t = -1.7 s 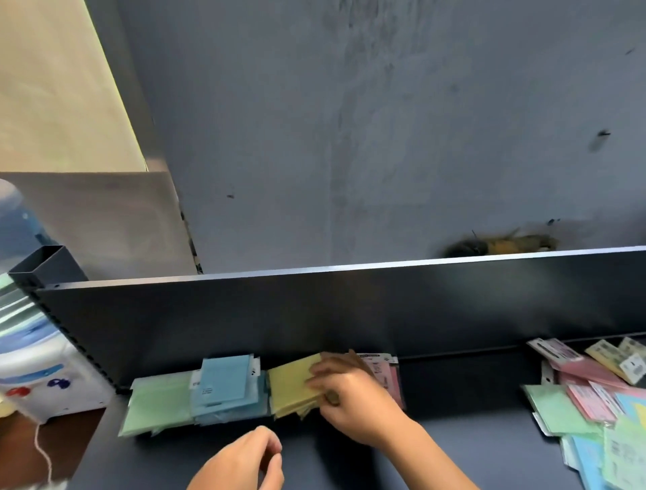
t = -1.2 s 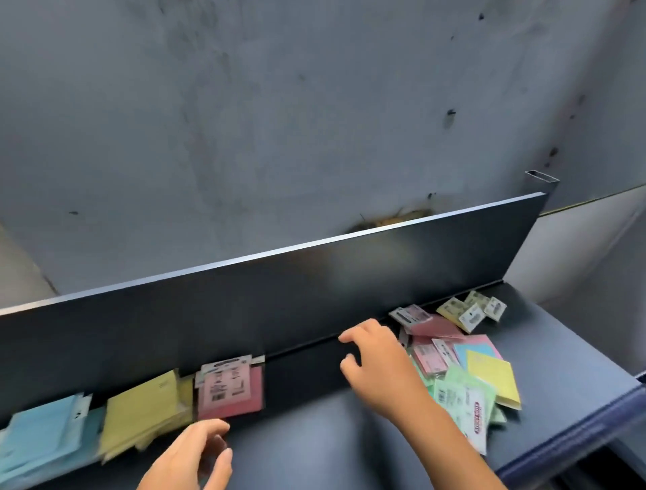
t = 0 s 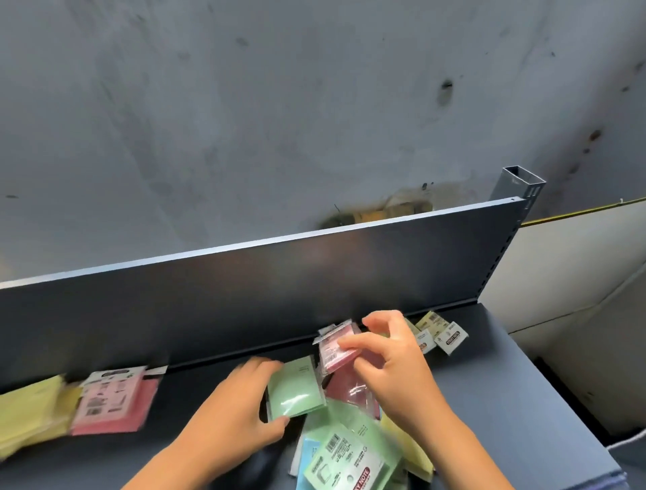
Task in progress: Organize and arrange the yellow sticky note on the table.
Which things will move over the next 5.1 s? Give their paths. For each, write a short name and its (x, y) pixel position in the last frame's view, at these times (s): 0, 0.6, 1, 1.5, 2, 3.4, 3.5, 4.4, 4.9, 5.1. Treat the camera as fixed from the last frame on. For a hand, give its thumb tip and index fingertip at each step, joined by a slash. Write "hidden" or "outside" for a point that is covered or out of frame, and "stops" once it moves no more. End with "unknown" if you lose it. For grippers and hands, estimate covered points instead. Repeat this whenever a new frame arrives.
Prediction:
small green sticky note pad: (295, 387) (74, 413) outside outside outside hidden hidden outside hidden hidden
small pink sticky note pack: (338, 347) (143, 360) (104, 376) (114, 384) (77, 387) (89, 391) stops
green sticky note pack with label: (345, 462) (345, 462) (345, 462) hidden hidden (350, 468) (347, 460) outside outside outside
large green sticky note pack: (355, 420) hidden hidden hidden hidden (376, 437) (377, 434) (32, 402) outside outside
left hand: (290, 417)/(291, 362) (78, 445)/(81, 398) outside outside outside outside/(331, 444) outside/(331, 446) outside outside outside
right hand: (358, 358)/(337, 348) (148, 377)/(136, 362) (94, 399)/(88, 379) (96, 411)/(97, 393) (37, 414)/(25, 406) (375, 487)/(391, 435) (371, 486)/(392, 437) outside outside outside

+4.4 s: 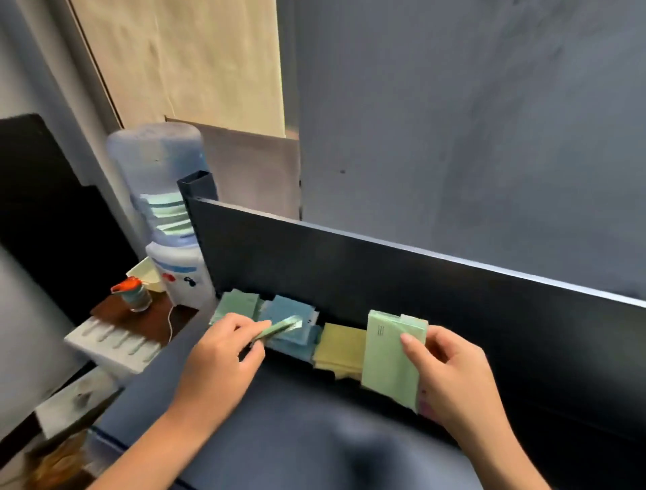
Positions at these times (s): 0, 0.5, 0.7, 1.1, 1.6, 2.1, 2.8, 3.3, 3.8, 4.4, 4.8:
green sticky note pack with label: (277, 328) (243, 303) (225, 302) hidden hidden hidden hidden hidden hidden hidden hidden
large green sticky note pack: (394, 357) (302, 310) (276, 309) (252, 316) (258, 314) (231, 303) stops
blue sticky note pad: outside outside outside outside outside outside outside outside (440, 438) (279, 325) (284, 316)
green sticky note pack with white header: outside outside outside outside outside outside outside outside (530, 409) (337, 317) (318, 315)
left hand: (256, 345)/(270, 327) (225, 328)/(239, 316) (218, 313)/(226, 288) (217, 335)/(227, 308) (227, 318)/(240, 303) (368, 427)/(370, 394) outside outside (442, 447)/(450, 431) (260, 310)/(265, 285) (274, 301)/(266, 278)
right hand: (406, 338)/(400, 344) (298, 288)/(295, 295) (279, 291)/(280, 283) (245, 295)/(255, 300) (307, 305)/(314, 305) (514, 417)/(518, 415) outside outside (581, 399)/(572, 413) (361, 310)/(357, 323) (343, 309)/(329, 314)

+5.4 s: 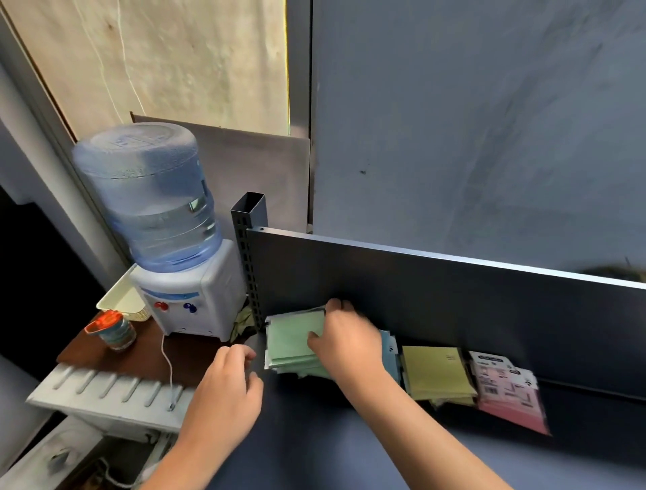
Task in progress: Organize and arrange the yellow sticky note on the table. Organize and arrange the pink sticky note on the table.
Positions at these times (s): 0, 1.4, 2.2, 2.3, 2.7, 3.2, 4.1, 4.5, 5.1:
narrow pink sticky note pack with label: hidden outside outside outside (578, 407) (526, 376) (516, 367) (537, 379) hidden
plain pink sticky note pack: hidden outside outside outside (605, 472) (503, 395) (475, 376) (502, 377) (528, 390)
left hand: (253, 374)/(254, 358) outside outside outside (582, 437)/(599, 421) (492, 369)/(500, 358) (457, 348)/(448, 330) (482, 351)/(471, 340) (537, 421)/(526, 397)
right hand: (315, 329)/(332, 315) outside outside outside (614, 432)/(611, 426) (554, 393)/(537, 390) (524, 373)/(530, 368) (546, 360)/(544, 371) (545, 389)/(551, 408)

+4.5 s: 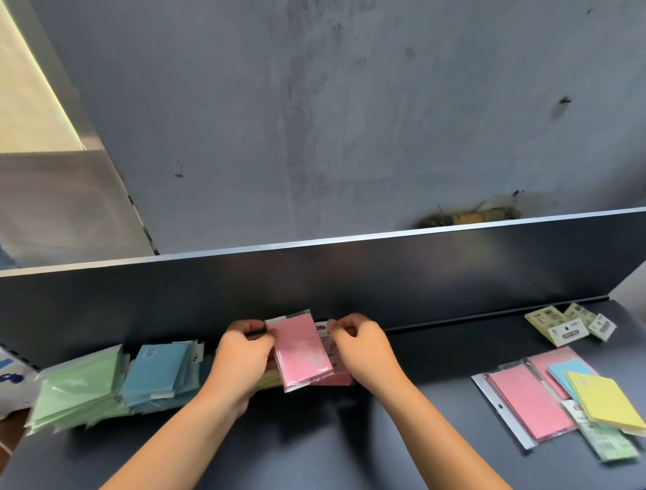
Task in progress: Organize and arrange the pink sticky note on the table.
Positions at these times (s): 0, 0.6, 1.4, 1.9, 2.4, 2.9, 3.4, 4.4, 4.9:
plain pink sticky note pack: (300, 350) (317, 354) (317, 347) (317, 341) (315, 349) stops
pink sticky note pack with white header: (526, 402) (526, 402) (526, 402) (500, 388) (512, 373) (462, 400) (448, 407) (312, 348) (322, 369)
large pink sticky note pack: (551, 364) (551, 364) (551, 364) (551, 364) (551, 364) (541, 370) (531, 376) (371, 320) (325, 333)
left hand: (273, 333)/(266, 325) (316, 383)/(309, 364) (298, 404)/(303, 382) (333, 400)/(340, 386) (456, 415)/(459, 407) (460, 398)/(471, 398) (450, 405)/(462, 406) (297, 361)/(298, 353) (282, 353)/(286, 360)
right hand: (331, 322)/(333, 332) (334, 348)/(339, 364) (319, 358)/(322, 385) (492, 406)/(522, 387) (541, 396)/(550, 401) (551, 347)/(552, 349) (551, 368)/(556, 373) (396, 302)/(389, 309) (341, 311)/(342, 314)

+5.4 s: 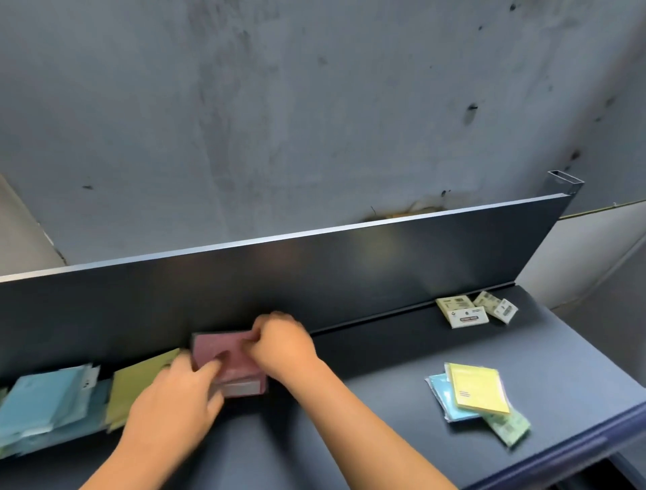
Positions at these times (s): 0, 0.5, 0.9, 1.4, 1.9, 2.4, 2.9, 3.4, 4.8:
pink sticky note pack with white header: (237, 386) (237, 386) (237, 386) (237, 386) (237, 386) (237, 386) (237, 386) (237, 386) (230, 368)
large pink sticky note pack: (226, 355) (245, 351) (316, 359) (316, 359) (316, 359) (316, 359) (316, 359) (316, 359) (234, 350)
small yellow sticky note pack with label: (461, 311) (461, 311) (461, 311) (461, 311) (403, 365) (342, 394) (107, 369) (143, 387) (128, 389)
narrow yellow sticky note pack with label: (496, 306) (496, 306) (496, 306) (484, 300) (424, 336) (353, 325) (182, 342) (142, 362) hidden
left hand: (214, 421)/(215, 385) (256, 390)/(227, 366) (383, 368)/(372, 341) (414, 357)/(403, 333) (427, 374)/(409, 341) (342, 385)/(338, 355) (76, 396)/(83, 379) (104, 447)/(119, 428) (200, 385)/(194, 372)
right hand: (250, 340)/(257, 336) (388, 302)/(396, 310) (461, 325)/(466, 333) (469, 329)/(468, 302) (438, 342)/(428, 314) (369, 320)/(367, 325) (190, 349)/(185, 351) (150, 360)/(142, 353) (240, 384)/(231, 325)

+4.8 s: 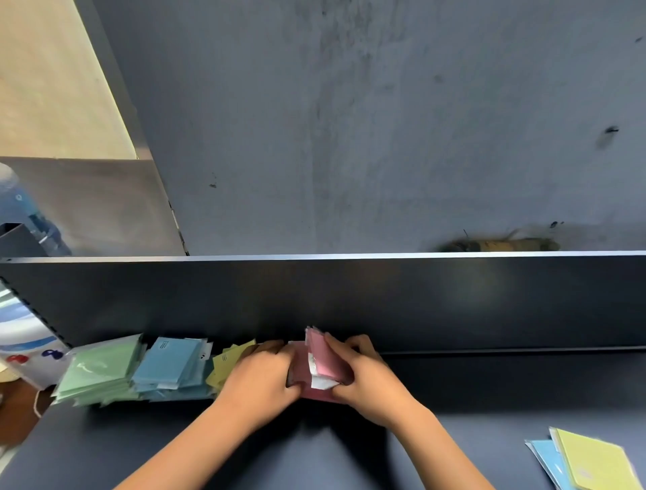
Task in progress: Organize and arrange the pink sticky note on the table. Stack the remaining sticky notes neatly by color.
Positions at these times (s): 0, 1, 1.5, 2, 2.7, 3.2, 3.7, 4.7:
pink sticky note pack with white header: (319, 372) (321, 385) (297, 389) (297, 389) (297, 389) (297, 389) (297, 389) hidden
large pink sticky note pack: (329, 356) (318, 356) (312, 361) stops
square yellow sticky note pad: (597, 462) (597, 462) (597, 462) (601, 468) (515, 382) (398, 334) (264, 348) (232, 359)
wide blue sticky note pack: (549, 463) (549, 463) (549, 463) (549, 463) (479, 418) (377, 384) (187, 364) (174, 354)
left hand: (298, 383)/(293, 368) (307, 407)/(301, 370) (393, 428)/(393, 387) (542, 485)/(519, 444) (479, 447)/(474, 395) (366, 420)/(362, 382) (159, 410)/(167, 371) (179, 405)/(197, 369)
right hand: (331, 390)/(327, 331) (340, 364)/(333, 340) (440, 391)/(448, 372) outside/(641, 475) (530, 389)/(533, 388) (425, 339)/(413, 333) (286, 345)/(274, 337) (253, 343)/(268, 343)

